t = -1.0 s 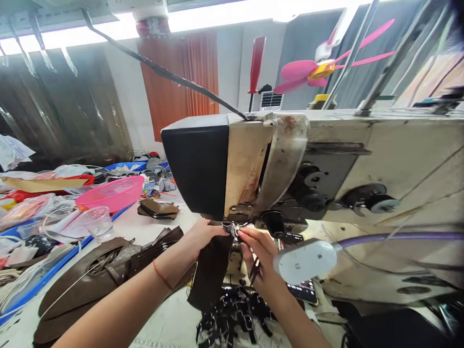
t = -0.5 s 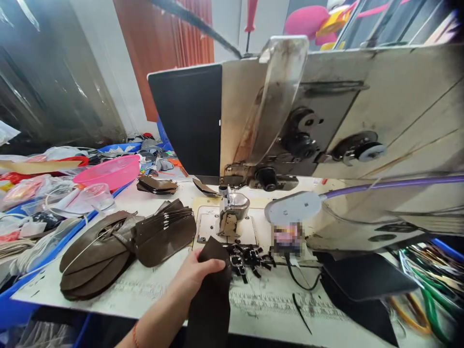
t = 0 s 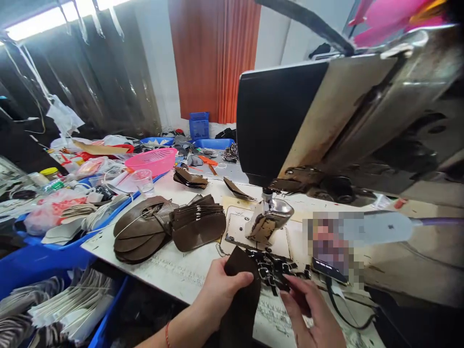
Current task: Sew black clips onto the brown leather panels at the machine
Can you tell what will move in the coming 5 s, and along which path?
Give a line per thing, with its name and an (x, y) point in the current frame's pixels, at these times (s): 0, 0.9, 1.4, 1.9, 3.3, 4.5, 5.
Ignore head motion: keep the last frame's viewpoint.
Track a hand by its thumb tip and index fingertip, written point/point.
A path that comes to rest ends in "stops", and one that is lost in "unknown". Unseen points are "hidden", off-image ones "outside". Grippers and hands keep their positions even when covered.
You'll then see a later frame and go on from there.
brown leather panel: (239, 302) (243, 295) (244, 295) (240, 288) (236, 270) (230, 255) (233, 262)
red-handled thread snips: hidden hidden hidden hidden (284, 297) (305, 282) (305, 285)
black clip with metal buckle: (281, 281) (267, 272) hidden hidden (265, 283) (276, 281) (275, 281)
left hand: (256, 274)/(250, 268) (257, 274)/(255, 269) (257, 310)/(274, 309) (243, 289)/(250, 279) (260, 274)/(249, 262) (239, 245)/(244, 247) (257, 273)/(251, 259)
right hand: (284, 295)/(283, 279) (283, 289)/(273, 274) unknown

